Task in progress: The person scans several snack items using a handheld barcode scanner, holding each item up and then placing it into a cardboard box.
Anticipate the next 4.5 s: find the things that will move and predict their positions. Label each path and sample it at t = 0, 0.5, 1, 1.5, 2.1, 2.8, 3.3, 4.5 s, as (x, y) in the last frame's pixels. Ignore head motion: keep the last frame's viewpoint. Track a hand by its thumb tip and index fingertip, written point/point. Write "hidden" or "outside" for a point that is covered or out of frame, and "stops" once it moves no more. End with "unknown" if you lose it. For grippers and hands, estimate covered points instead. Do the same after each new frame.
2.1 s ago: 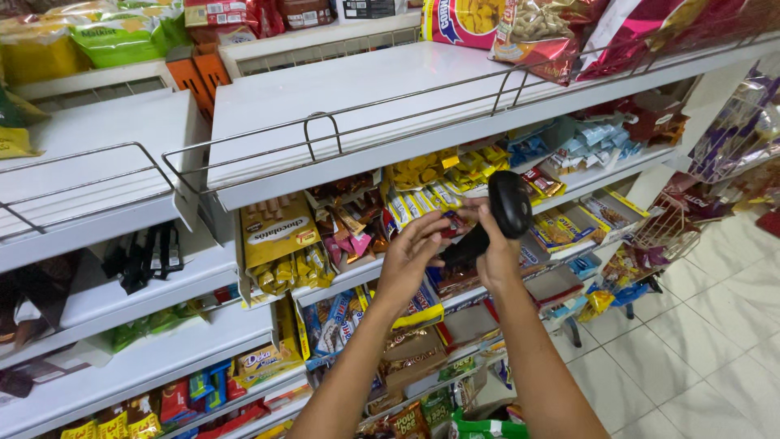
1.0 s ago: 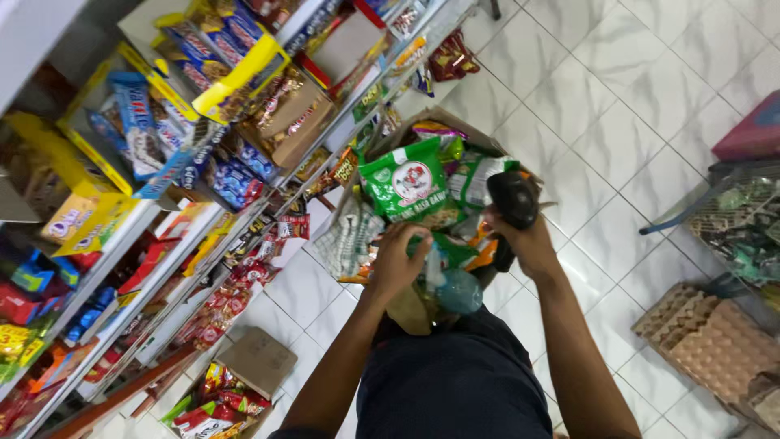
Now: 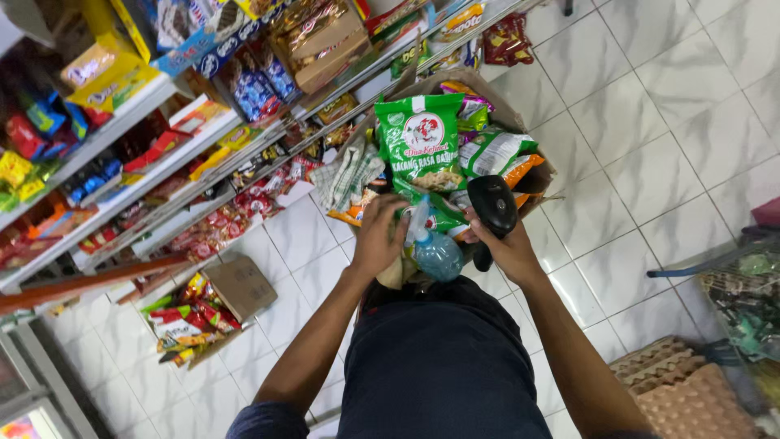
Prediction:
black handheld barcode scanner: (491, 209) (470, 227) (423, 263) (401, 260) (471, 214) (480, 147) (458, 152) (386, 232)
green Dua Kelinci peanut bag: (420, 145) (420, 145) (420, 145) (420, 145) (421, 142) (417, 106) (407, 114) (347, 182)
checkered cloth: (349, 177) (349, 177) (349, 177) (349, 177) (349, 177) (349, 177) (350, 165) (284, 171)
cardboard box of snack bags: (451, 173) (449, 177) (433, 186) (432, 193) (438, 184) stops
left hand: (401, 225)/(405, 202) (382, 241)/(367, 218) (372, 256)/(374, 223) (366, 233)/(368, 223) (413, 164)/(400, 144) (373, 113)/(372, 97) (339, 188)/(332, 164) (263, 167)/(317, 166)
right hand: (474, 222)/(471, 208) (449, 244)/(448, 230) (398, 279)/(407, 268) (375, 273)/(391, 261) (442, 227)/(448, 221) (441, 160)/(455, 146) (416, 164)/(433, 154) (344, 232)/(362, 217)

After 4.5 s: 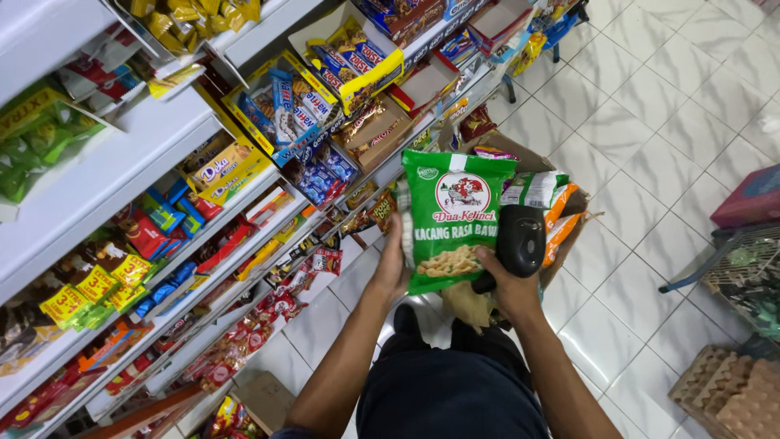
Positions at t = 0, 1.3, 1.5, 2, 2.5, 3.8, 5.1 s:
black handheld barcode scanner: (518, 241) (446, 251) (486, 237) (518, 255) (589, 262) (494, 258) (567, 240)
green Dua Kelinci peanut bag: (455, 221) (417, 226) (447, 211) (474, 232) (541, 225) (425, 250) (511, 220)
checkered cloth: (403, 222) (377, 227) (415, 240) (436, 215) (420, 208) hidden (445, 203)
left hand: (397, 217)/(432, 211) (397, 244)/(396, 226) (429, 278)/(420, 238) (442, 254)/(433, 214) (418, 231)/(415, 211) (416, 266)/(406, 238) (436, 243)/(411, 221)
right hand: (481, 253)/(487, 239) (421, 267)/(433, 259) (458, 247)/(465, 227) (497, 264)/(481, 251) (566, 262)/(553, 248) (462, 277)/(472, 252) (532, 246)/(550, 236)

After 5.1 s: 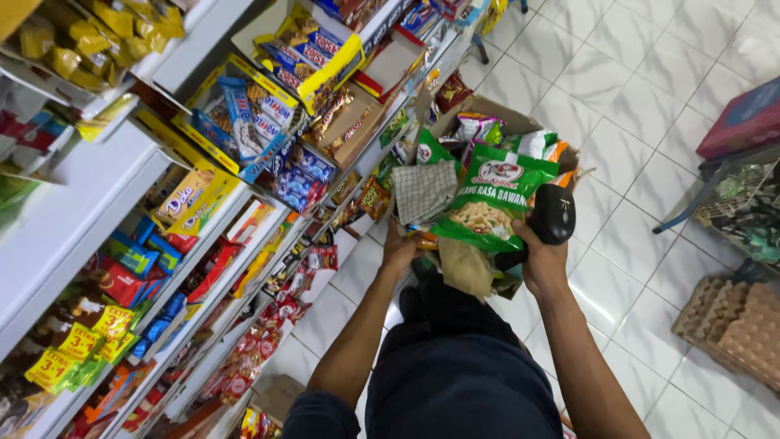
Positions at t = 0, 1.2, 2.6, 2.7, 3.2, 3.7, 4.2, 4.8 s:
black handheld barcode scanner: (550, 217) (618, 129) (534, 136) (534, 132) (528, 155) (487, 110) (516, 63) (524, 87)
green Dua Kelinci peanut bag: (492, 200) (562, 115) (479, 155) (469, 153) (452, 139) (450, 153) (451, 145) (467, 130)
checkered cloth: (423, 191) (490, 116) (517, 76) (517, 76) (517, 76) (509, 75) (487, 88) (485, 51)
cardboard box of snack bags: (485, 187) (563, 97) (574, 86) stops
left hand: (420, 233)/(392, 214) (480, 157)/(451, 145) (472, 179)/(446, 157) (462, 179)/(434, 162) (467, 164)/(427, 146) (462, 173)/(422, 162) (470, 171)/(424, 156) (497, 153)/(464, 126)
right hand: (515, 228)/(532, 215) (583, 137)/(596, 126) (515, 156)/(515, 147) (516, 148)/(516, 143) (523, 178)/(527, 187) (498, 131)/(497, 103) (516, 95)/(516, 81) (512, 109)/(505, 56)

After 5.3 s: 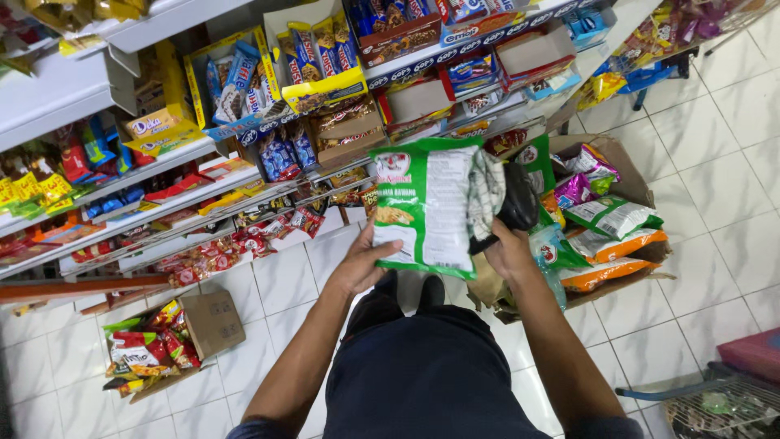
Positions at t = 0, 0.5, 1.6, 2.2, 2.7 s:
black handheld barcode scanner: (516, 200) (462, 237) (504, 196) (647, 214) (587, 197)
green Dua Kelinci peanut bag: (424, 206) (398, 208) (436, 197) (628, 171) (590, 177)
checkered cloth: (485, 193) (432, 237) hidden (514, 191) (514, 191)
left hand: (400, 247)/(391, 201) (384, 214)/(400, 211) (403, 192)/(400, 180) (506, 246)/(510, 217) (502, 263)/(500, 232)
right hand: (488, 221)/(486, 197) (444, 261)/(450, 240) (471, 223)/(482, 203) (619, 222)/(648, 211) (559, 222)/(608, 193)

